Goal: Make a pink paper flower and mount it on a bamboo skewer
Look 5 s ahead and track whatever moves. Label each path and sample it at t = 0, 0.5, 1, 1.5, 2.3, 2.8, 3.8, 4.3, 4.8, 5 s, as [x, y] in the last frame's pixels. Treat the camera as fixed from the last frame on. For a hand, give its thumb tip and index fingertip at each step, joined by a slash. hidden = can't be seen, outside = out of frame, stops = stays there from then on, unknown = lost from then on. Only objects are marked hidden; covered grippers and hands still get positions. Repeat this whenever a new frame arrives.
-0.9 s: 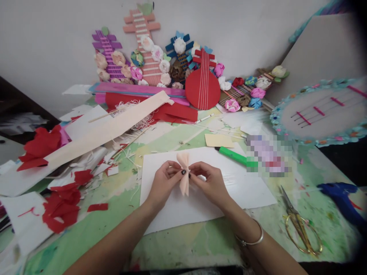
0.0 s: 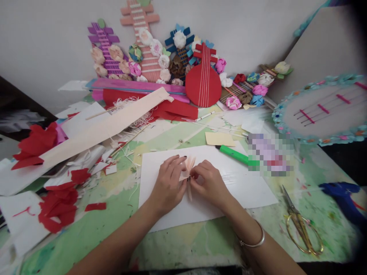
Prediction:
left hand: [184, 178]/[190, 171] [183, 182]/[187, 178] [184, 180]/[188, 178] [185, 177]/[186, 179] [185, 177]/[188, 178] [188, 178]/[186, 180] [186, 175]/[185, 176] [184, 174]/[184, 173] [183, 172]/[182, 176] [180, 171]/[181, 176]
right hand: [194, 177]/[193, 180] [193, 180]/[189, 181] [192, 178]/[185, 178] [192, 176]/[188, 177] [192, 177]/[192, 181] [193, 178]/[192, 181] [195, 172]/[190, 175] [192, 176]/[186, 172] [192, 172]/[191, 175] [196, 171]/[194, 174]

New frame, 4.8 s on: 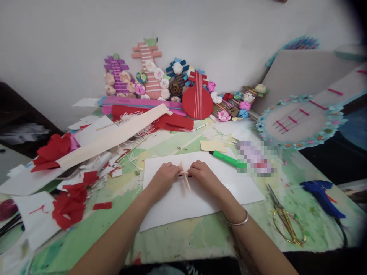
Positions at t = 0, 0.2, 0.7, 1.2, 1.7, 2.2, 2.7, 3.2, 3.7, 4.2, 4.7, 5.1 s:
pink folded paper flower: [185, 176] [187, 173] [184, 176] [185, 176] [184, 178] [184, 180] [183, 183] [178, 178] [179, 176] [179, 175] [174, 182] [176, 180]
bamboo skewer: hidden hidden hidden hidden hidden hidden hidden hidden hidden [137, 145] [148, 157] [182, 181]
left hand: [181, 173]/[180, 177] [178, 171]/[179, 176] [176, 175]/[174, 176] [176, 178]/[176, 175] [182, 176]/[180, 178] [184, 180]/[181, 183] [183, 181]/[180, 184] [159, 156]/[159, 157] [132, 151]/[132, 149] [135, 148]/[135, 147] [144, 151]/[142, 160] [167, 172]/[166, 175]
right hand: [188, 174]/[188, 176] [193, 173]/[191, 175] [196, 170]/[191, 172] [194, 172]/[191, 171] [185, 177]/[184, 179] [184, 180]/[185, 181] [184, 181]/[184, 182] [187, 175]/[185, 175] [187, 175]/[186, 177] [187, 174]/[184, 176] [183, 178]/[182, 181] [183, 171]/[180, 170]

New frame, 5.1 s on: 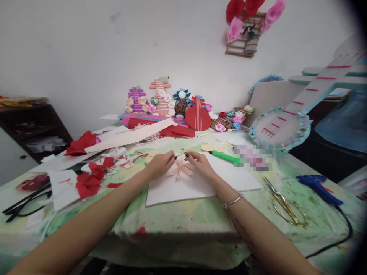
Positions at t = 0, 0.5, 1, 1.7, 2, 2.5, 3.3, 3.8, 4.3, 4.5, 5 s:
bamboo skewer: [186, 151] [214, 159] [183, 161] [180, 163] [178, 166] [187, 158] [189, 157] [188, 156] [185, 158] [185, 156] [185, 155]
left hand: [174, 157]/[172, 162] [159, 150]/[155, 153] [179, 165]/[181, 164] [182, 162]/[183, 159] [183, 161]/[183, 162] [186, 169]/[186, 168] [185, 167]/[180, 163] stops
right hand: [187, 155]/[184, 158] [215, 140]/[212, 148] [185, 168]/[185, 168] [184, 165]/[183, 168] [184, 169]/[183, 171] [188, 161]/[187, 164] [185, 163]/[188, 165] [186, 161]/[188, 162] [184, 166]/[186, 162] stops

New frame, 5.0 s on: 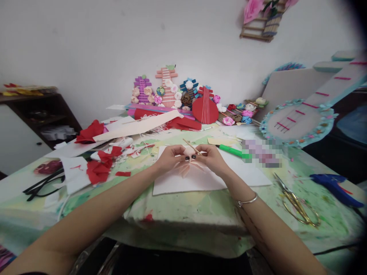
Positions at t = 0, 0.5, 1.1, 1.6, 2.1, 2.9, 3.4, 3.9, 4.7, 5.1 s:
bamboo skewer: [192, 147] [191, 148] [191, 148] [194, 146] [191, 149] [188, 152] [189, 152] [190, 155] stops

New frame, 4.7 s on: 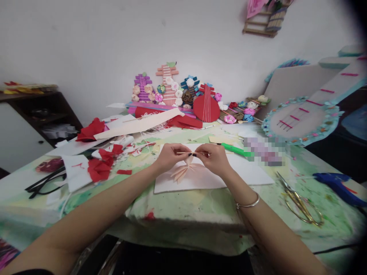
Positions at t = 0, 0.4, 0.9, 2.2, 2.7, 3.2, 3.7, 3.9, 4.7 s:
pink folded paper flower: [186, 167] [188, 165] [190, 164] [192, 153] [191, 152] [192, 153] [190, 160] [190, 160] [185, 164]

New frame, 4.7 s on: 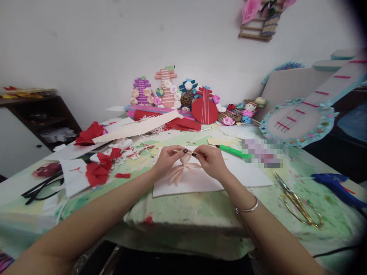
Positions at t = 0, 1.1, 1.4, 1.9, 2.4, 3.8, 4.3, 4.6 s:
pink folded paper flower: [183, 167] [187, 164] [188, 164] [190, 162] [190, 158] stops
left hand: [188, 152]/[190, 152] [190, 155]/[193, 153] [190, 156]/[192, 153] [190, 158]/[189, 155] [187, 159]/[192, 155] [190, 159]/[195, 157] [189, 157]/[194, 154] [189, 156]/[193, 154]

